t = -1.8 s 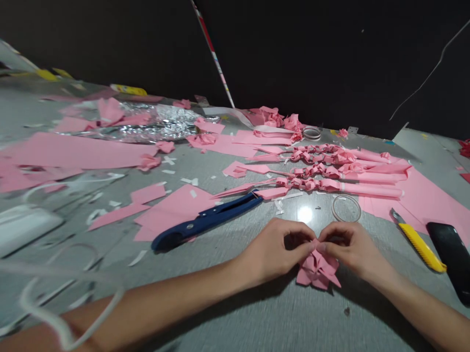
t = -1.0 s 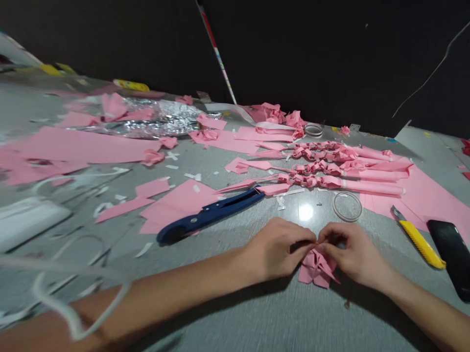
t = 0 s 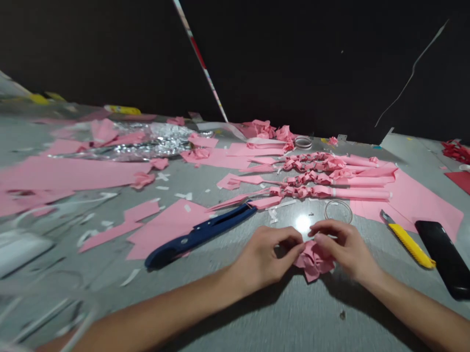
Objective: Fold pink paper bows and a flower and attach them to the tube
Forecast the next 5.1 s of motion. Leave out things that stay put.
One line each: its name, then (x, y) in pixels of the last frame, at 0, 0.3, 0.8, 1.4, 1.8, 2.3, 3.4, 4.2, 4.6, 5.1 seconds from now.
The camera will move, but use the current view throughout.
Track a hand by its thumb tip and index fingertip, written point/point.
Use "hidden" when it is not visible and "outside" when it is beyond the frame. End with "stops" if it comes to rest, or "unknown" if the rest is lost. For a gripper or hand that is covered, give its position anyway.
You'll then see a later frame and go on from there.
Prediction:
pink paper flower: (314, 259) (310, 230) (310, 247) (304, 261) (310, 268) (307, 266) (309, 287) (314, 274) (312, 275) (311, 272)
left hand: (305, 246)/(302, 256) (301, 228)/(287, 234) (308, 257)/(312, 240) (316, 264)/(315, 255) (314, 263)/(309, 262) (314, 259)/(306, 257) (320, 271)/(310, 276) (315, 257)/(312, 260) (320, 255)/(311, 271) (319, 255)/(312, 269)
right hand: (315, 238)/(310, 237) (317, 240)/(318, 219) (322, 257)/(314, 244) (307, 265)/(312, 259) (314, 249)/(315, 253) (303, 267)/(310, 255) (307, 285)/(314, 275) (307, 270)/(312, 256) (309, 275)/(316, 262) (304, 267)/(313, 257)

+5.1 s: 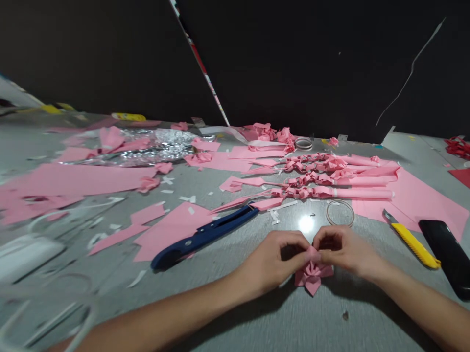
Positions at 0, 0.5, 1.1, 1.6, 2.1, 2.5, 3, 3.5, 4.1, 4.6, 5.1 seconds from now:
pink paper flower: (313, 271) (312, 273) (312, 270) (313, 256) (314, 258) (312, 267) (308, 262) (311, 256) (313, 254) (310, 254) (314, 227)
left hand: (321, 254)/(314, 268) (310, 253)/(312, 259) (307, 252)/(311, 258) (306, 241)/(305, 248) (309, 243)/(310, 245) (310, 248)/(309, 252) (308, 245)/(305, 245) (309, 238)/(309, 238) (308, 236)/(309, 237) (304, 235)/(305, 243) (308, 233)/(304, 226)
right hand: (305, 266)/(314, 256) (309, 259)/(313, 260) (310, 253)/(313, 256) (313, 245)/(315, 245) (309, 247)/(312, 252) (309, 251)/(307, 260) (312, 248)/(314, 253) (313, 241)/(313, 244) (314, 238)/(314, 242) (311, 237)/(313, 239) (322, 230)/(321, 222)

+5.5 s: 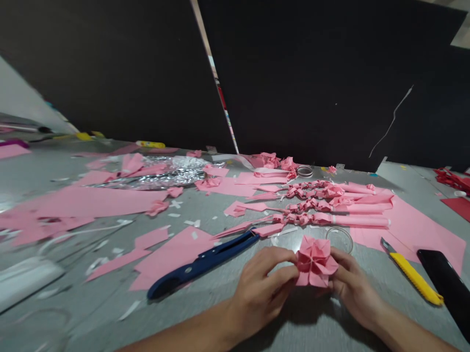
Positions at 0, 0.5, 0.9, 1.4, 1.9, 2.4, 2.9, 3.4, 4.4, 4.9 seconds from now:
pink paper flower: (315, 261) (315, 258) (311, 261) (312, 265) (315, 268) (313, 277) (317, 278) (314, 285) stops
left hand: (289, 270)/(298, 278) (284, 259)/(293, 262) (297, 265)/(301, 264) (293, 267)/(304, 275) (301, 263)/(300, 264) (306, 269)/(305, 276) (298, 262)/(298, 264) (297, 270)/(303, 273) (301, 276)/(304, 279) (301, 273)/(305, 277)
right hand: (327, 263)/(315, 254) (325, 267)/(316, 253) (322, 271)/(318, 247) (333, 256)/(322, 253) (321, 267)/(318, 261) (306, 290)/(306, 267) (307, 291)/(310, 273) (305, 303)/(310, 283) (306, 301)/(310, 284) (305, 297)/(308, 282)

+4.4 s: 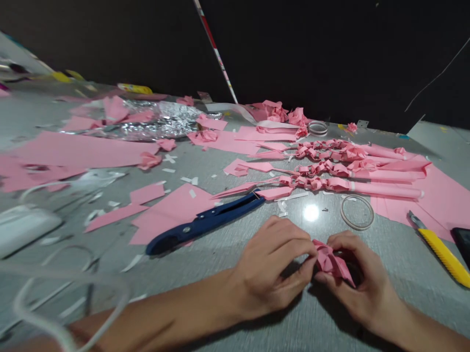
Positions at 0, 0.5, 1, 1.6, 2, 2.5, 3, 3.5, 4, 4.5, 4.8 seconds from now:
pink paper flower: (331, 262) (332, 259) (328, 267) (332, 269) (331, 270) (331, 268) (329, 270) stops
left hand: (314, 251)/(319, 256) (314, 246)/(319, 252) (317, 261)/(329, 257) (317, 259)/(321, 269) (316, 260)/(327, 264) (320, 258)/(330, 246) (322, 257)/(330, 247) (323, 257)/(327, 255) (315, 254)/(323, 260) (313, 255)/(316, 262) (311, 247)/(315, 253)
right hand: (319, 274)/(325, 258) (317, 269)/(321, 254) (312, 279)/(309, 264) (314, 274)/(306, 260) (310, 281)/(307, 264) (315, 281)/(305, 266) (313, 282)/(302, 265) (313, 282)/(301, 264) (312, 283)/(301, 261) (316, 281)/(304, 257) (317, 283)/(306, 255)

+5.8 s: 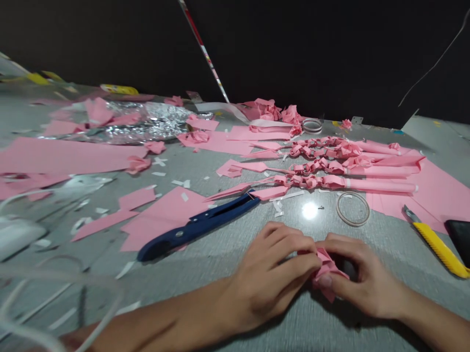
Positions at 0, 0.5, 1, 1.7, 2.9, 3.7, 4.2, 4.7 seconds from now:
pink paper flower: (328, 271) (329, 265) (323, 262) (317, 264) (320, 257) (322, 258) (319, 257) (320, 252)
left hand: (311, 259)/(319, 266) (312, 263)/(320, 271) (314, 254)/(326, 247) (312, 248)/(321, 247) (313, 244)/(321, 234) (311, 246)/(319, 244) (309, 245)/(315, 250) (309, 247)/(315, 250)
right hand: (314, 278)/(300, 268) (314, 272)/(303, 262) (318, 255)/(316, 267) (314, 267)/(303, 240) (318, 260)/(310, 246) (317, 261)/(308, 242) (315, 258)/(311, 248) (317, 255)/(316, 253)

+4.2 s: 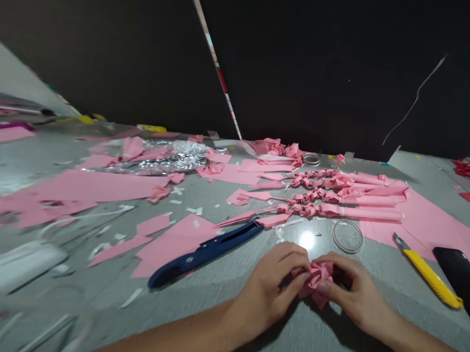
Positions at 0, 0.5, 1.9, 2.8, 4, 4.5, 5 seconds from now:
pink paper flower: (316, 282) (317, 277) (305, 264) (305, 300) (301, 318) stops
thin tape roll: (347, 236) (347, 236) (345, 238) (331, 253) (320, 251) (318, 258) (315, 259)
left hand: (307, 270)/(312, 274) (307, 272)/(312, 274) (305, 243)/(301, 244) (316, 272)/(317, 270) (307, 253)/(311, 243) (312, 260)/(314, 255) (322, 274)/(316, 260)
right hand: (312, 283)/(308, 275) (315, 280)/(314, 280) (338, 246)/(332, 249) (340, 274)/(322, 269) (339, 263)/(334, 266) (333, 270)/(329, 273) (331, 272)/(323, 278)

